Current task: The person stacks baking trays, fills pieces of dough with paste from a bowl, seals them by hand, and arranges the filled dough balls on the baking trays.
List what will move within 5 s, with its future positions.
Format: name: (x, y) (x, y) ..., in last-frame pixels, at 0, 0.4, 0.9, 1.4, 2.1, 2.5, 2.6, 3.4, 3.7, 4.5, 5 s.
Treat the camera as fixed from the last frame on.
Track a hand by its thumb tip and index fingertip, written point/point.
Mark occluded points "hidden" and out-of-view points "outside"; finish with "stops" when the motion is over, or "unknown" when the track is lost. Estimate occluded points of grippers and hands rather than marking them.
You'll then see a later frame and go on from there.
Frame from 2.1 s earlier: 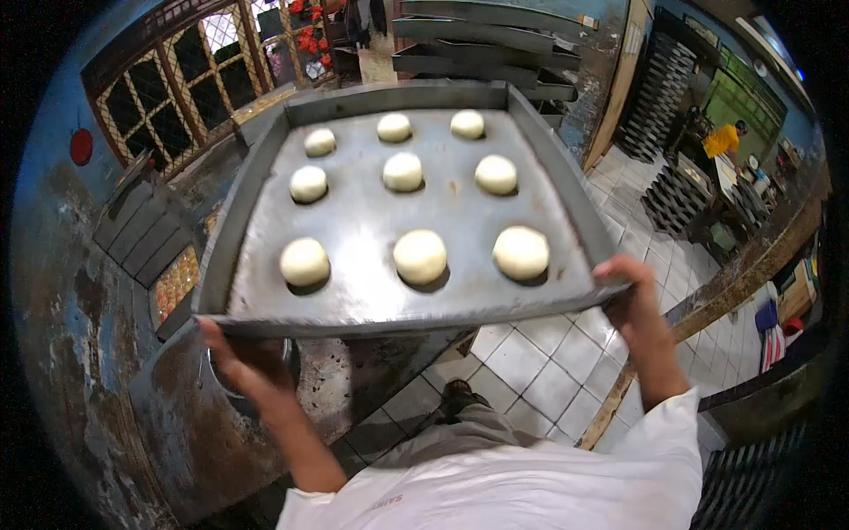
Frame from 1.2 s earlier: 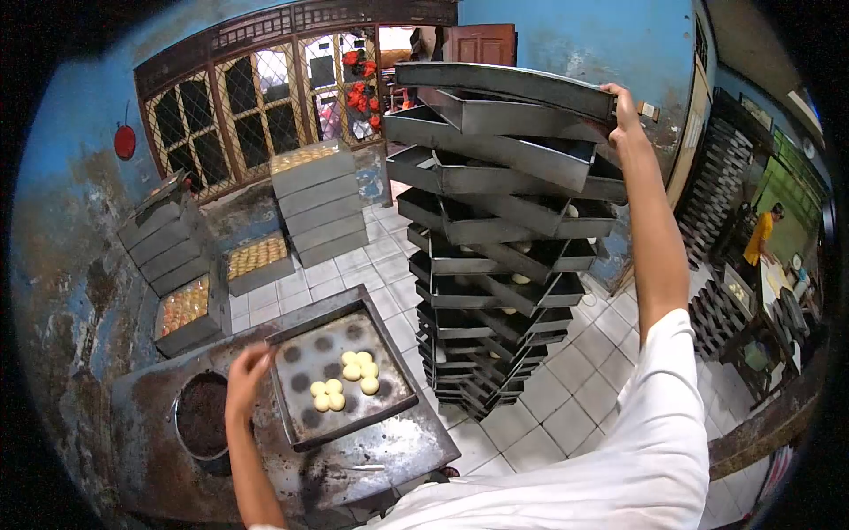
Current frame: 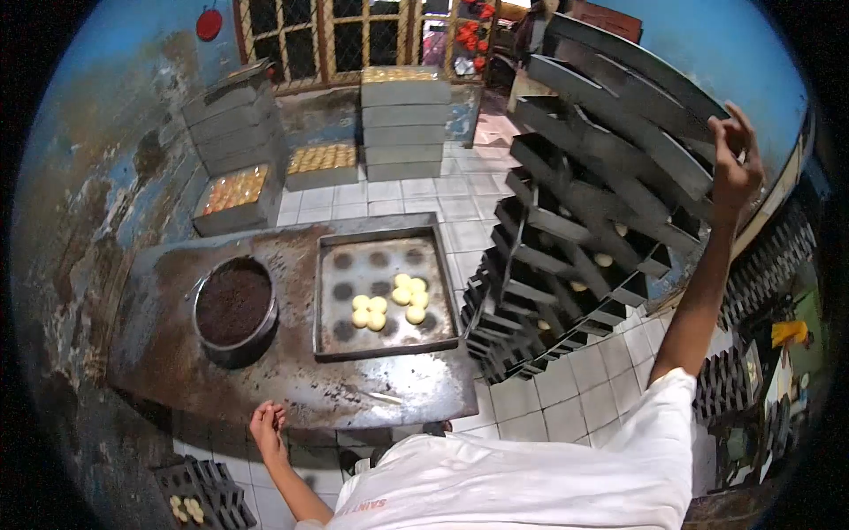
metal baking tray with nine dough balls: (637, 72) (633, 126) stops
pale dough ball: (377, 321) (377, 321) (377, 321) (378, 322) (340, 374) (235, 390) (226, 389) (196, 356) (241, 351) (300, 372) (223, 369)
small metal spoon: (385, 396) (385, 396) (385, 396) (385, 396) (370, 391) (360, 388) (335, 376) (219, 342) (283, 372) hidden hidden
left hand: (267, 406)/(270, 402) (223, 452)/(226, 448) (235, 489)/(239, 487) (277, 401)/(280, 398) (321, 358)/(332, 354) (220, 380)/(228, 378) (211, 381)/(219, 379) (181, 352)/(189, 347) (222, 343)/(231, 336) (294, 383)/(294, 360) (210, 367)/(213, 354)
right hand: (714, 122)/(724, 106) (378, 372)/(377, 372) (366, 354)/(371, 349) (378, 316)/(382, 321) (364, 359)/(348, 368) (351, 392)/(347, 381) (332, 387)/(325, 372) (206, 332)/(214, 335) (274, 373)/(281, 372) (303, 388)/(300, 355) (236, 385)/(231, 373)

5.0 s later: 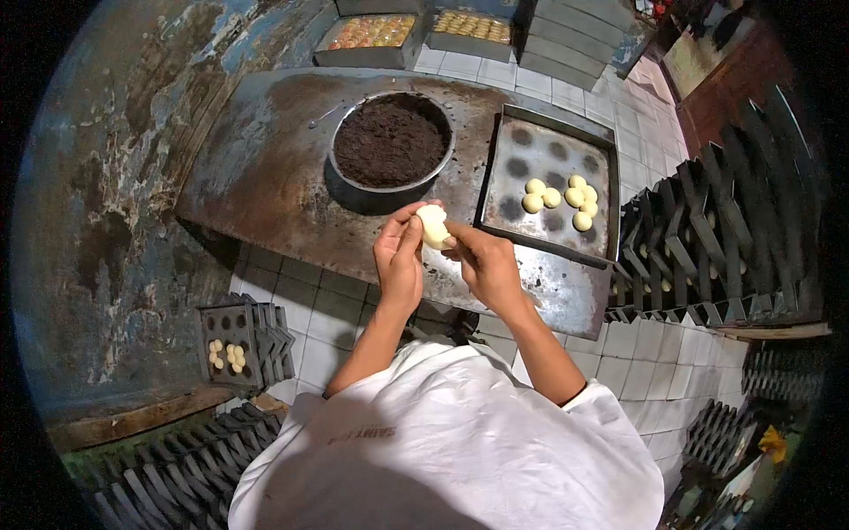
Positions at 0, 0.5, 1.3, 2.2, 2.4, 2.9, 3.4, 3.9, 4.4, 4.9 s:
pale dough ball: (432, 225) (371, 223) (360, 241) (491, 225) (502, 223) (517, 165) stops
pale dough ball: (532, 203) (532, 203) (532, 203) (532, 203) (532, 203) (532, 203) (532, 201) (545, 226) (491, 246) (366, 243)
small metal spoon: hidden (522, 288) (522, 288) (522, 288) (522, 288) (522, 288) (522, 288) (522, 288) (522, 288) (412, 182)
left hand: (419, 220)/(421, 202) (351, 216)/(360, 202) (330, 231)/(343, 223) (492, 192)/(508, 199) (519, 203)/(516, 194) (379, 293)/(377, 285) (387, 288)/(383, 284) (549, 207)/(546, 194) (482, 211)/(498, 218) (346, 204)/(354, 211)
right hand: (452, 251)/(449, 234) (366, 234)/(368, 210) (356, 255)/(356, 239) (504, 205)/(502, 198) (511, 222)/(497, 218) (519, 153)/(523, 154) (538, 182)/(541, 173) (568, 209)/(569, 202) (520, 276)/(532, 268) (427, 190)/(422, 178)

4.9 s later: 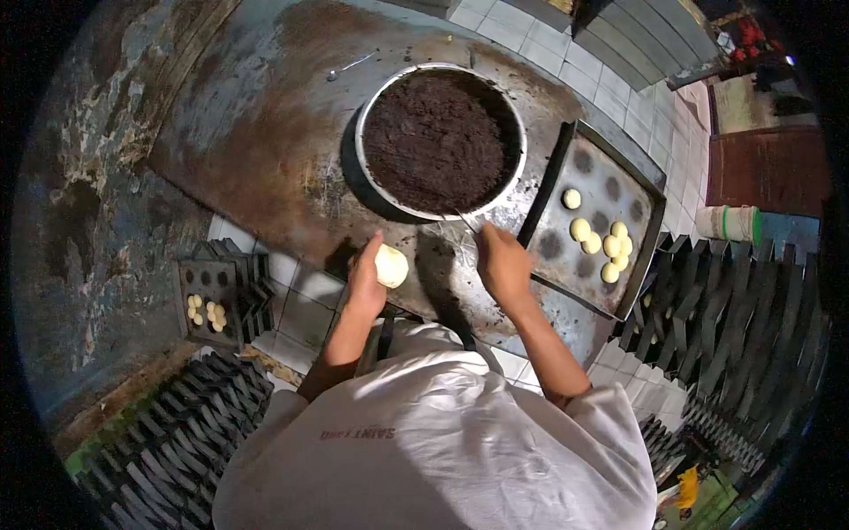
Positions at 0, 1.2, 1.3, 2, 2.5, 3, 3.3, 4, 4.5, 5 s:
pale dough ball: (390, 266) (522, 295) (535, 313) (533, 347) (532, 369) (488, 350) (471, 355) (457, 341) (516, 342) (560, 264)
small metal spoon: (467, 223) (520, 315) (530, 317) hidden hidden (540, 326) stops
left hand: (378, 236)/(386, 241) (516, 276)/(540, 282) (533, 296)/(554, 304) (534, 381)/(545, 351) (550, 397)/(566, 364) (496, 359)/(505, 325) (468, 377)/(497, 346) (453, 340)/(467, 340) (529, 344)/(540, 346) (489, 338)/(486, 318)
right hand: (487, 247)/(484, 229) (533, 330)/(533, 329) (554, 327)/(558, 320) (553, 368)/(556, 352) (552, 387)/(565, 370) (494, 377)/(509, 361) (486, 368)/(491, 353) (458, 364)/(467, 356) (527, 348)/(541, 331) (558, 274)/(574, 250)

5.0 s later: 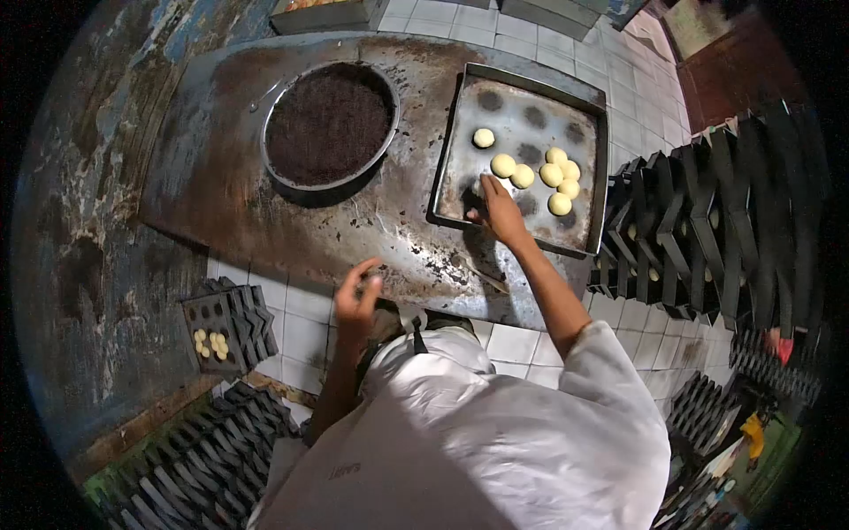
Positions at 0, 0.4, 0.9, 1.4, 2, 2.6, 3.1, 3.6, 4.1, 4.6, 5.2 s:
pale dough ball: (503, 166) (503, 166) (506, 164) (487, 228) (337, 252) (249, 229) (311, 202) (422, 251) (431, 269) (360, 265) (261, 284)
small metal spoon: (488, 278) (488, 278) (488, 278) (475, 271) (459, 263) (318, 168) (339, 207) (452, 274) hidden hidden (486, 281)
left hand: (376, 280)/(373, 261) (327, 340)/(325, 333) (357, 280)/(361, 274) (487, 223)/(491, 217) (319, 228)/(328, 229) (225, 221)/(235, 216) (283, 189)/(297, 181) (398, 232)/(419, 230) (405, 249)/(437, 248) (355, 288)/(354, 250) (232, 295)/(250, 269)
right hand: (473, 210)/(482, 181) (456, 177)/(461, 152) (498, 165)/(503, 162) (511, 201)/(494, 213) (467, 272)/(469, 266) (310, 171)/(314, 166) (330, 214)/(335, 210) (458, 283)/(458, 286) (453, 251)/(432, 246) (364, 279)/(370, 254) (259, 280)/(267, 263)

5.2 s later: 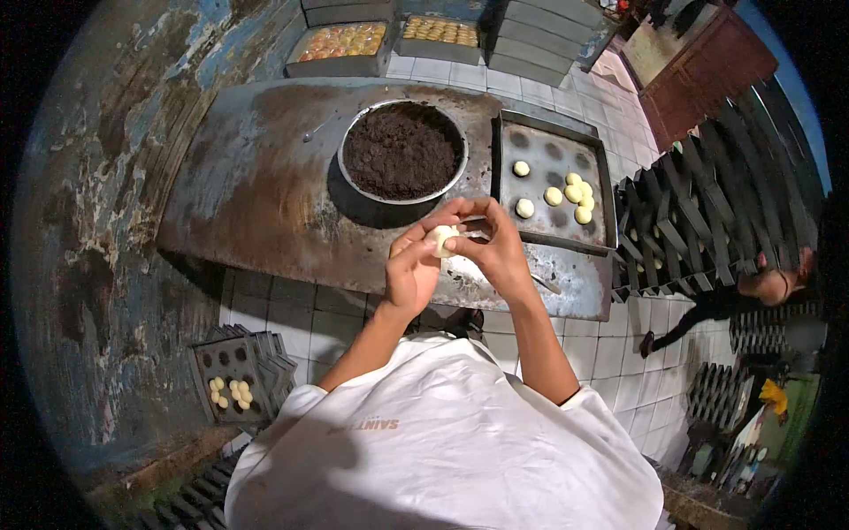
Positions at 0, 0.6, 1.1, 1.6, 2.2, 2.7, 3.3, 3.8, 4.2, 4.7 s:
pale dough ball: (443, 241) (408, 241) (408, 235) (455, 229) (551, 223) (553, 197) (554, 176) stops
pale dough ball: (553, 196) (553, 196) (553, 196) (553, 196) (553, 196) (553, 196) (552, 197) (565, 220) (490, 223) (361, 212)
small metal spoon: (544, 282) (544, 282) (544, 282) (544, 282) (544, 282) (544, 282) (544, 282) (544, 282) (544, 282) (403, 187)
left hand: (431, 242)/(453, 218) (394, 215)/(412, 209) (390, 222)/(412, 214) (446, 205)/(458, 216) (537, 211)/(536, 208) (463, 251)/(463, 254) (513, 217)/(509, 218) (572, 206)/(571, 206) (470, 202)/(483, 205) (339, 208)/(348, 201)
right hand: (455, 230)/(458, 219) (411, 226)/(416, 217) (418, 239)/(420, 222) (465, 234)/(463, 219) (562, 209)/(552, 203) (554, 151)/(556, 147) (555, 201)/(558, 196) (581, 201)/(569, 212) (537, 277)/(543, 268) (410, 180)/(406, 177)

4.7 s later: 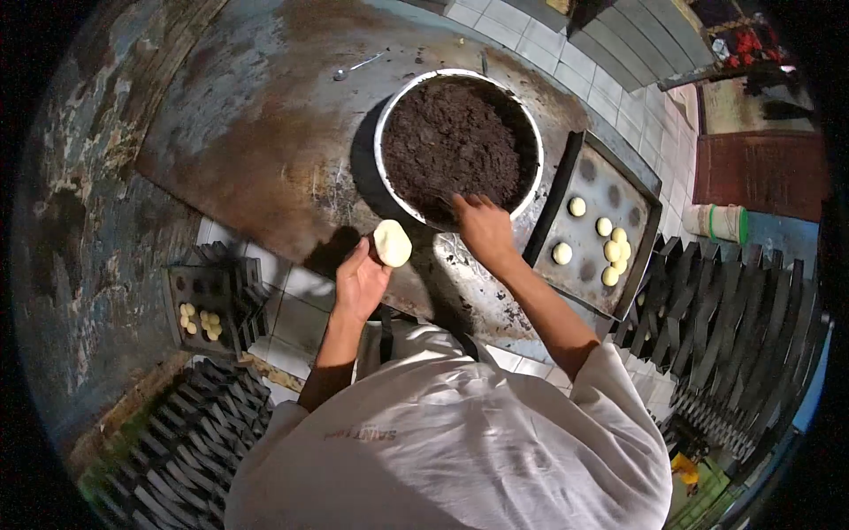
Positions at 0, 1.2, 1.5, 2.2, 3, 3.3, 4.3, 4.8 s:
pale dough ball: (391, 242) (578, 341) (583, 342) (593, 371) (529, 350) (513, 339) (588, 290) (602, 279)
small metal spoon: (451, 209) hidden hidden hidden (541, 331) stops
left hand: (366, 240)/(379, 228) (579, 321)/(591, 325) (575, 358)/(581, 327) (595, 388)/(613, 370) (530, 358)/(548, 340) (509, 331)/(526, 325) (610, 342)/(607, 335) (499, 328)/(493, 317)
right hand: (464, 214)/(460, 205) (579, 323)/(568, 306) (579, 366)/(601, 339) (596, 371)/(602, 360) (539, 353)/(542, 340) (520, 352)/(533, 341) (592, 349)/(581, 338) (603, 283)/(605, 274)

